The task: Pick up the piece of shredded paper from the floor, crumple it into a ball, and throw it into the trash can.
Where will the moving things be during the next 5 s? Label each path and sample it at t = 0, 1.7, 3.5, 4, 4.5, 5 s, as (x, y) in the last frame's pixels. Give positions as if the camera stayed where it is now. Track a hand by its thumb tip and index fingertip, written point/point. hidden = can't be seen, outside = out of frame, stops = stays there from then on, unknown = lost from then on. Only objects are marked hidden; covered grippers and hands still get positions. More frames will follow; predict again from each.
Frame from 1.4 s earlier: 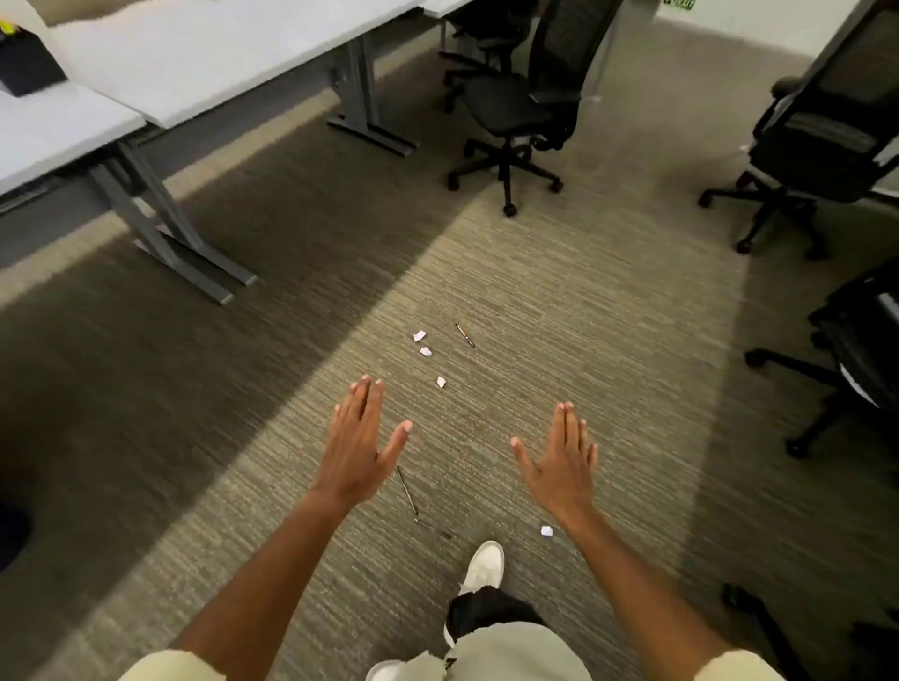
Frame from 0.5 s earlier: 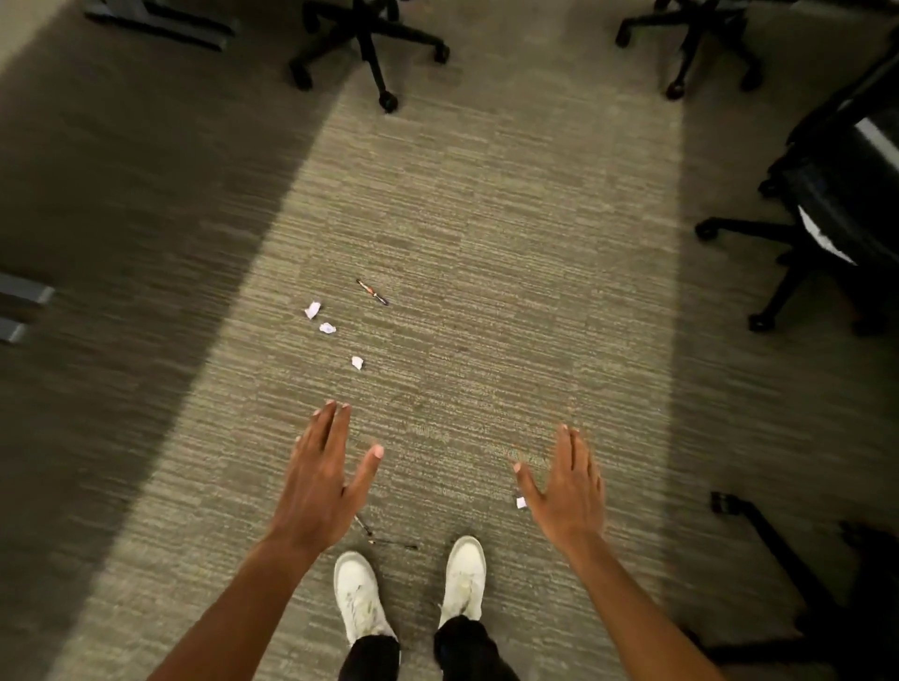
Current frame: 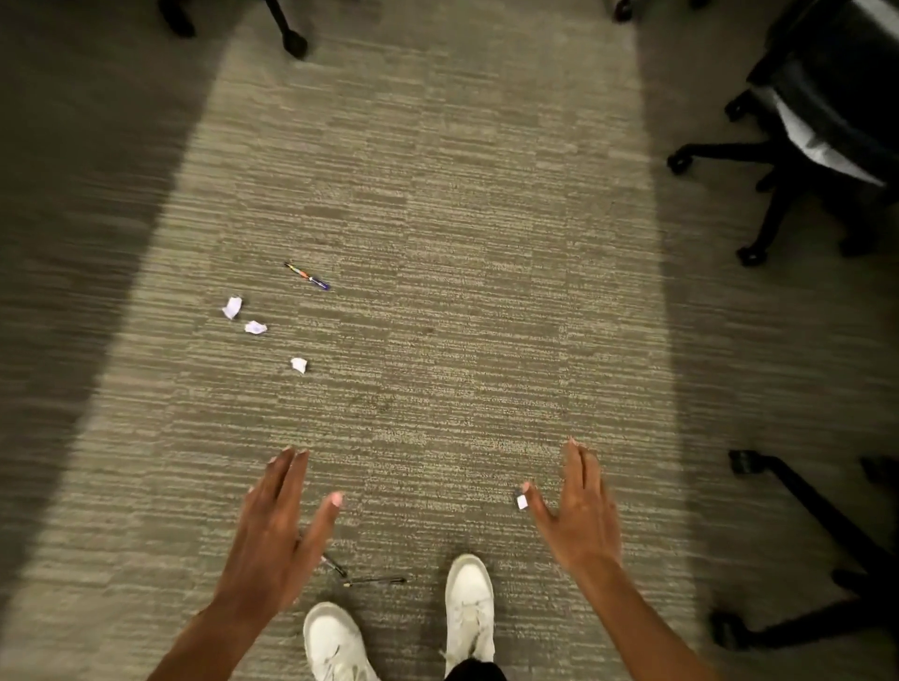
crumpled white paper scrap: (523, 501) hidden (275, 337) hidden hidden hidden
crumpled white paper scrap: (232, 306) (232, 306) (232, 306) (232, 306) (236, 319) (220, 350)

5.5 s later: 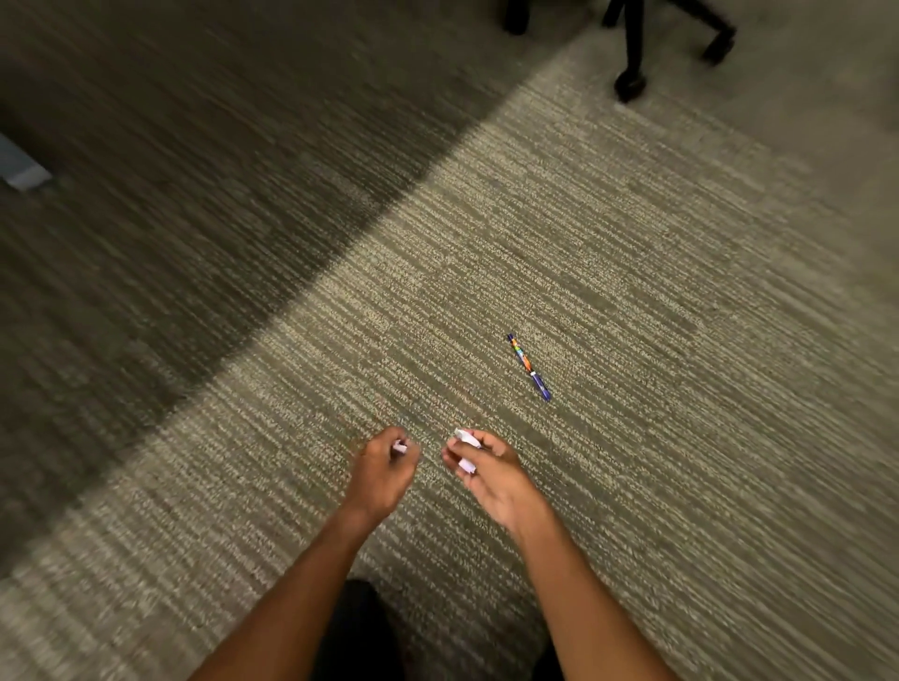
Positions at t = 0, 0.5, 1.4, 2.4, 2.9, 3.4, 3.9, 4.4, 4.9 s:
crumpled white paper scrap: (400, 448) (429, 570) hidden hidden hidden hidden hidden hidden hidden
crumpled white paper scrap: (468, 440) (494, 580) hidden hidden hidden hidden hidden hidden hidden
left hand: (416, 449)/(419, 456) (419, 547)/(430, 552) outside unknown
right hand: (450, 449)/(453, 435) (487, 563)/(478, 535) outside unknown

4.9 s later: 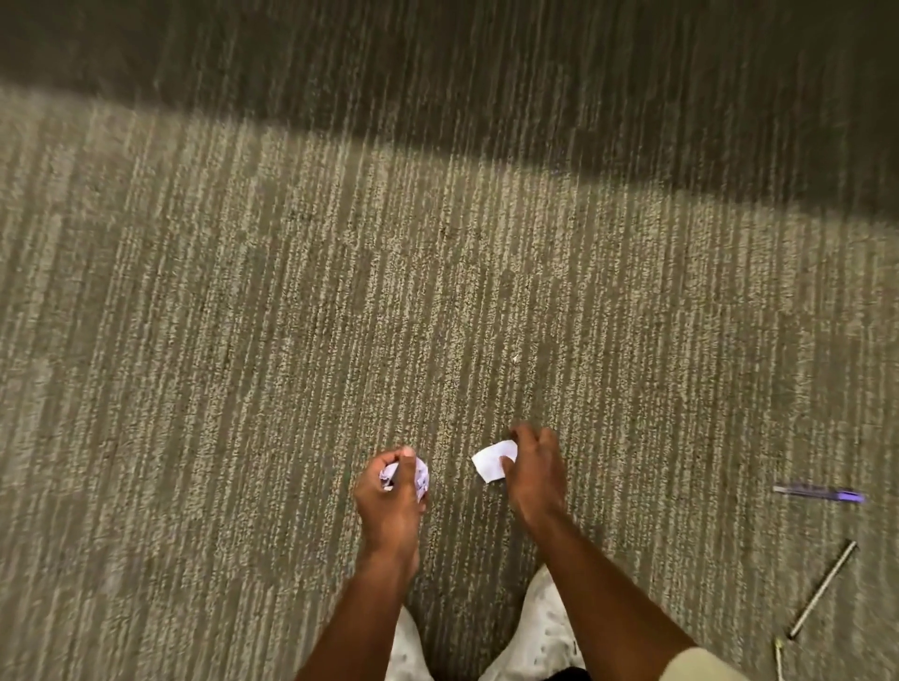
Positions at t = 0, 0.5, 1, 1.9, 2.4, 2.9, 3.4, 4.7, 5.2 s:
left hand: (410, 449)/(414, 452) (417, 474)/(420, 474) unknown
right hand: (504, 459)/(509, 434) (528, 468)/(528, 462) unknown

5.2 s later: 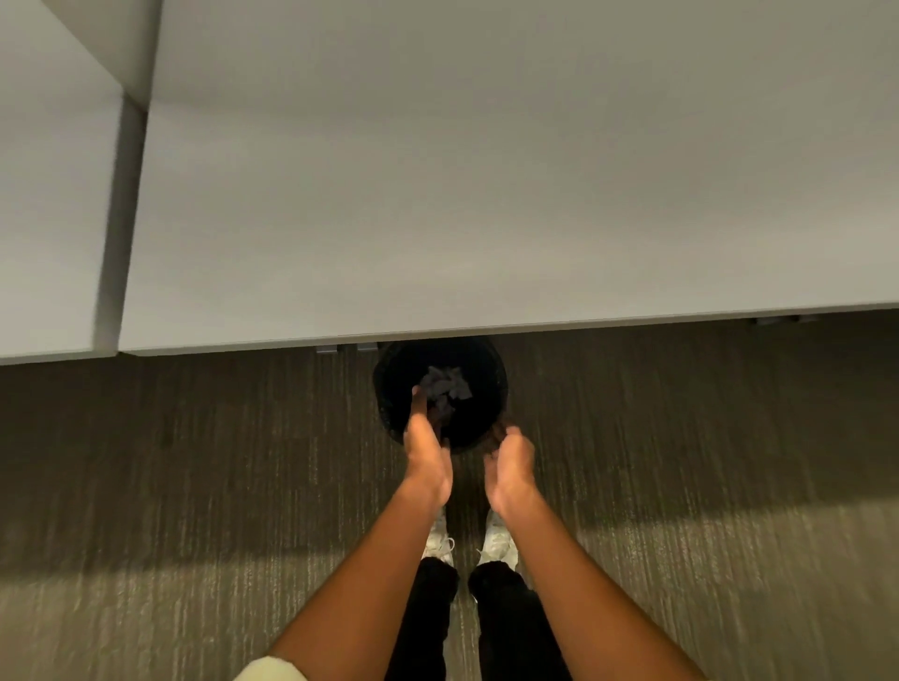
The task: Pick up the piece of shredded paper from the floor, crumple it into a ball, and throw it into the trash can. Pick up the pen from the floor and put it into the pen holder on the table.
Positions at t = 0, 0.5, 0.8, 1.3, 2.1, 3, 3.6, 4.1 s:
left hand: (424, 389)/(433, 390) (560, 445)/(550, 444) (686, 535)/(670, 531) outside outside outside outside outside
right hand: (500, 427)/(492, 419) (629, 484)/(603, 474) (747, 600)/(709, 573) outside outside outside outside outside

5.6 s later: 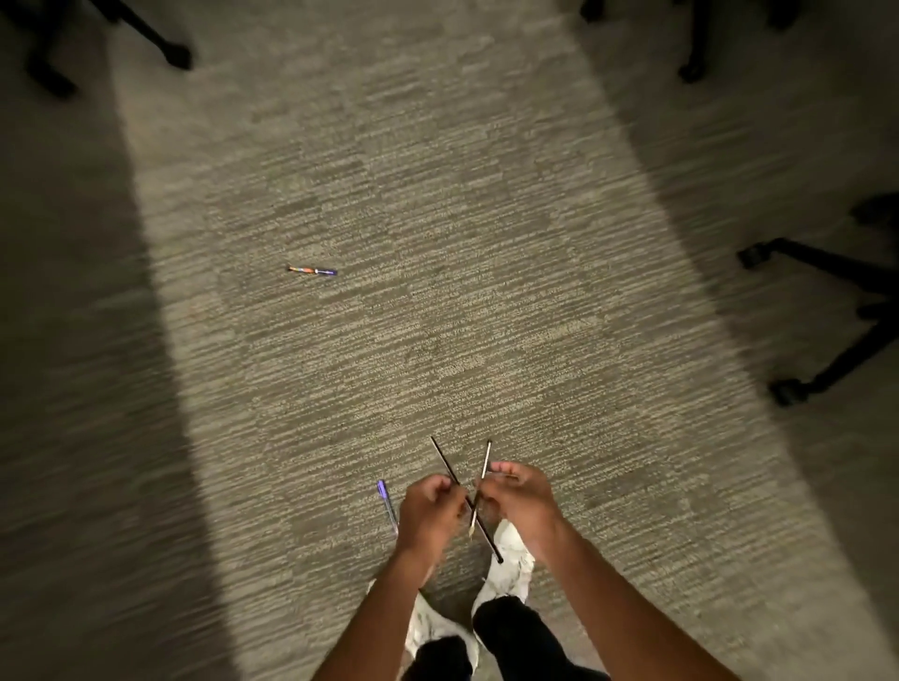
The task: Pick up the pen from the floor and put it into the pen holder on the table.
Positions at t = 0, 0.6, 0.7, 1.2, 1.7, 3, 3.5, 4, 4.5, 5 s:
dark striped pencil: (466, 498) (524, 572) (518, 606) outside outside hidden hidden hidden hidden hidden
dark striped pencil: (480, 489) (539, 578) (533, 611) outside outside hidden hidden hidden hidden hidden
left hand: (462, 491)/(464, 503) (530, 564)/(532, 567) (524, 601)/(530, 599) outside outside unknown
right hand: (477, 490)/(484, 470) (526, 580)/(514, 557) (526, 627)/(519, 587) outside outside unknown

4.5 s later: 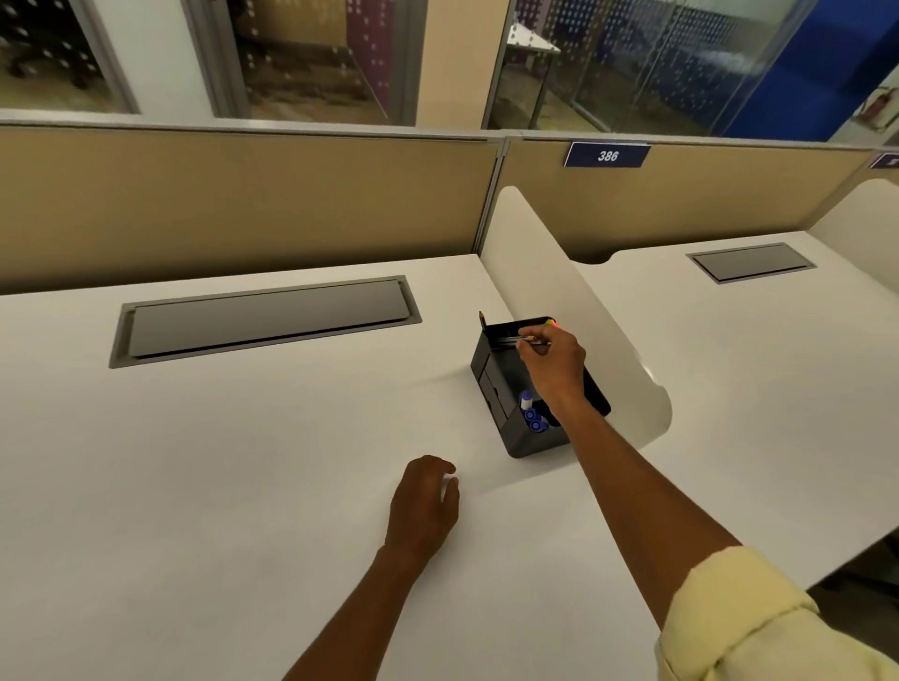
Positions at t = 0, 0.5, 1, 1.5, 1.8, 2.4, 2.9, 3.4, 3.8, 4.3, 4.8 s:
left hand: (450, 482)/(451, 470) (494, 495)/(496, 493) (660, 642)/(655, 627) outside outside outside outside outside outside outside outside
right hand: (523, 342)/(523, 334) (557, 360)/(559, 353) (708, 587)/(705, 580) outside outside unknown

